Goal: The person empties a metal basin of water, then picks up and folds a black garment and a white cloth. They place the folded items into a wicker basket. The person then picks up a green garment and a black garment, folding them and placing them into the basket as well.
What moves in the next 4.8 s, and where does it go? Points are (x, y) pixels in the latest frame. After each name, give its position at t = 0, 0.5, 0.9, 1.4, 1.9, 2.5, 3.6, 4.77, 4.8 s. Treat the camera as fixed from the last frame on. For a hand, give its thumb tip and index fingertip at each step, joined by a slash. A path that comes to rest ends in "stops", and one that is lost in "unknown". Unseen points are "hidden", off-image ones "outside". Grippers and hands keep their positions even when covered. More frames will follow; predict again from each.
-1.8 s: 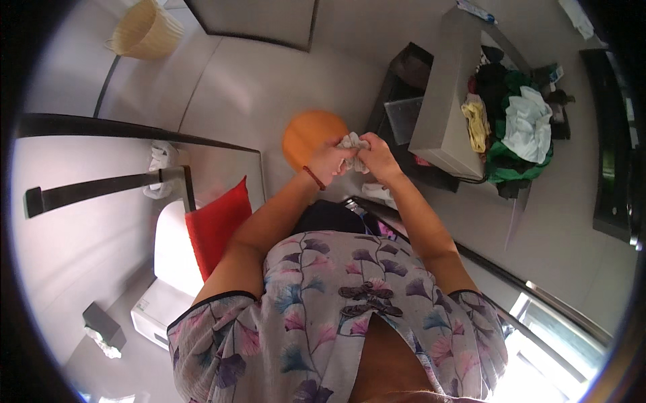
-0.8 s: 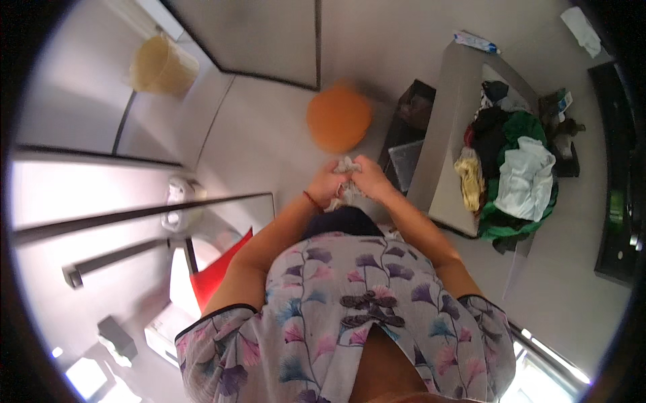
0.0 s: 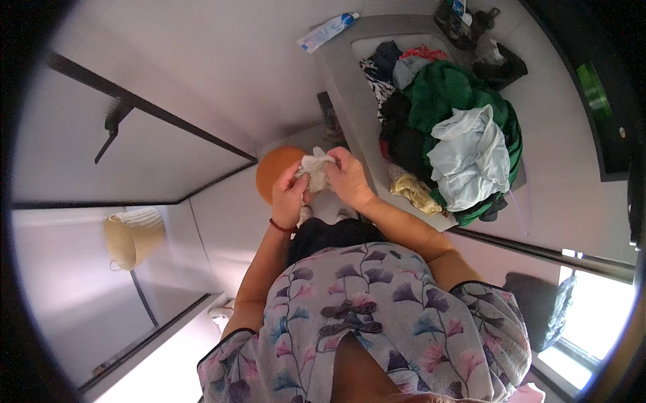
crumpled off-white rag: (316, 168) (270, 148) (313, 52) (393, 6) (390, 18) (399, 16) (399, 16) hidden hidden
small white tissue scrap: hidden hidden hidden hidden hidden (353, 17) (247, 181) (184, 254) (185, 257)
left hand: (307, 175)/(306, 163) (265, 151)/(270, 139) (300, 66)/(304, 48) (371, 13)/outside (375, 25)/(377, 15) (351, 20)/(351, 12) (238, 181)/(245, 181) (184, 255)/(184, 256) (185, 258)/(185, 259)
right hand: (326, 163)/(327, 157) (280, 153)/(284, 142) (325, 59)/(323, 52) (397, 11)/(402, 7) (387, 32)/(388, 23) (354, 12)/(355, 17) (244, 176)/(242, 174) (179, 252)/(181, 252) (180, 256)/(182, 255)

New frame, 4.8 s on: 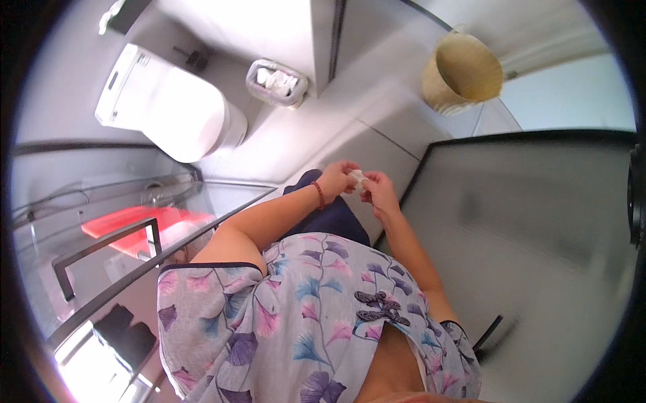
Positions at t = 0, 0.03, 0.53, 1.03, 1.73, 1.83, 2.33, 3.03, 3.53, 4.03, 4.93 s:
small white tissue scrap: (356, 179) (352, 174) (291, 93) hidden hidden hidden hidden hidden hidden hidden hidden
wicker laundry basket: (461, 74) (461, 74) (461, 74) (461, 74) (461, 74) (461, 74) (459, 68) (426, 95) (423, 95) (416, 104) (422, 90)
bunch of blue and purple hangers: hidden hidden hidden hidden (431, 87) (431, 87) (431, 87) (431, 87) (431, 87) (388, 121) (408, 107)
left hand: (355, 180)/(357, 168) (352, 175)/(352, 164) (291, 93)/(283, 92) (294, 84)/(296, 86) (415, 87)/(416, 86) (420, 90)/(421, 90) (428, 83)/(428, 85) (408, 113)/(405, 109) (381, 122)/(374, 120) (383, 120)/(376, 121) (406, 112)/(402, 114)
right hand: (362, 179)/(362, 175) (359, 174)/(359, 170) (302, 92)/(301, 89) (315, 69)/(316, 71) (437, 97)/(432, 100) (442, 100)/(436, 103) (442, 96)/(435, 99) (402, 139)/(396, 139) (403, 138)/(396, 138) (397, 142)/(389, 141) (419, 111)/(409, 114)

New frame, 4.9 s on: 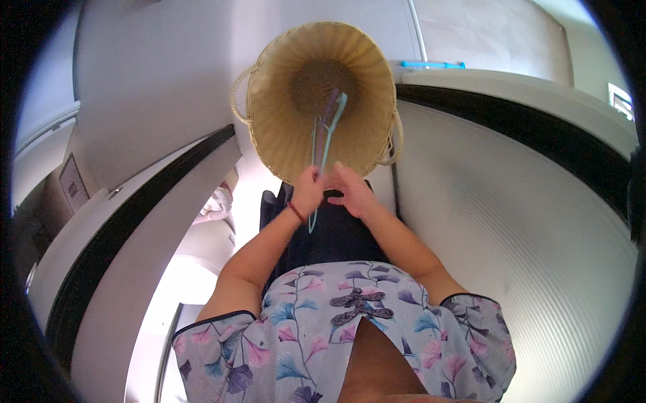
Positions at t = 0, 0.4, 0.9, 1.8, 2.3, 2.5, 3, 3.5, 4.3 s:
wicker laundry basket: (321, 103) (321, 103) (323, 103) (330, 130) (349, 189) (359, 201) (376, 251) (353, 278) (341, 287)
bunch of blue and purple hangers: (323, 151) (338, 156) (395, 109) (355, 127) (371, 209) (364, 228) (353, 273) (335, 302) (291, 285)
left hand: (325, 174)/(322, 174) (324, 195)/(320, 181) (251, 122)/(246, 117) (273, 131)/(270, 135) (307, 156)/(300, 157) (336, 158)/(326, 158) (390, 225)/(380, 219) (370, 251)/(359, 248) (381, 272)/(375, 266)
right hand: (336, 167)/(329, 172) (337, 156)/(332, 160) (387, 159)/(389, 150) (371, 168)/(375, 163) (373, 234)/(377, 228) (366, 254)/(369, 249) (352, 294)/(357, 291) (324, 313)/(328, 309) (285, 299)/(283, 300)

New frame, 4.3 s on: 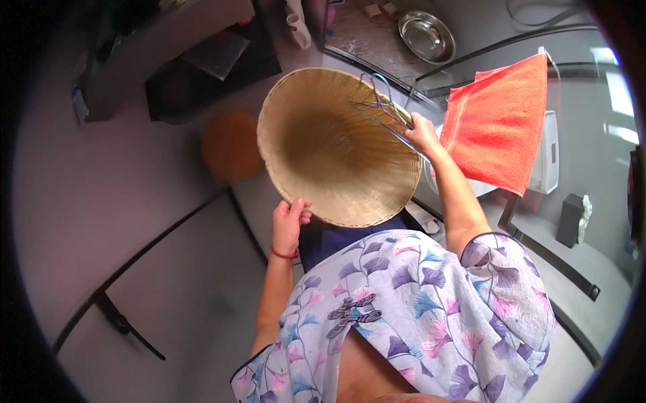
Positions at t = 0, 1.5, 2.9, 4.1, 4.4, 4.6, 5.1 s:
wicker laundry basket: (340, 147) (358, 74) (377, 44) stops
bunch of blue and purple hangers: (394, 116) (405, 75) (473, 130) (563, 206) (553, 212) (552, 209) (521, 209)
left hand: (300, 200)/(305, 203) (309, 82)/(309, 79) (457, 107)/(453, 117) (523, 195)/(519, 189) (545, 206)/(539, 205) (540, 203)/(535, 204) (508, 206)/(499, 206)
right hand: (407, 130)/(410, 124) (415, 83)/(419, 80) (440, 110)/(436, 99) (542, 181)/(537, 186) (546, 194)/(538, 201) (544, 197)/(541, 203) (523, 191)/(534, 188)

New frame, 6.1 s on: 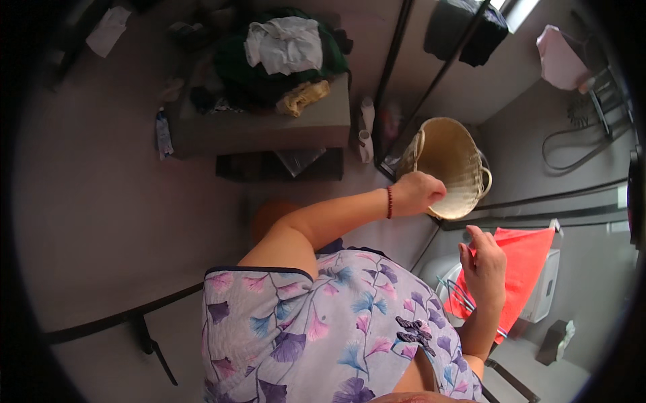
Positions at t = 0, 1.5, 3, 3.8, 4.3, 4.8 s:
pale white garment: (284, 45) (283, 51) (214, 79) stops
small black garment: hidden (284, 26) (283, 29) (464, 108) (481, 121) (471, 130)
left hand: (438, 198)/(440, 194) (292, 80)/(281, 72) (266, 40)/(257, 28) (455, 85)/(462, 85) (493, 119)/(495, 117) (446, 134)/(454, 126)
right hand: (465, 246)/(471, 228) (312, 93)/(296, 83) (308, 16)/(309, 9) (494, 98)/(494, 101) (487, 122)/(493, 116) (497, 123)/(494, 114)

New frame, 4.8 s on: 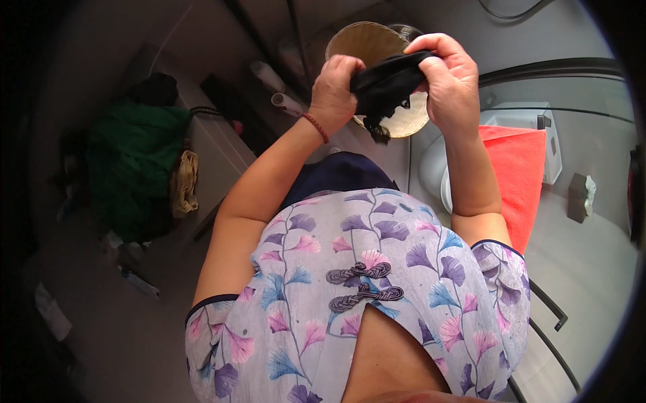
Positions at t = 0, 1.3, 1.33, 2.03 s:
small black garment: (386, 89) (403, 91) (402, 95) (312, 150)
left hand: (355, 84)/(360, 69) (364, 81)/(372, 73) (371, 85)/(376, 74) (287, 129)/(288, 121)
right hand: (422, 58)/(410, 49) (443, 101)/(438, 95) (441, 100)/(436, 94) (304, 107)/(296, 100)

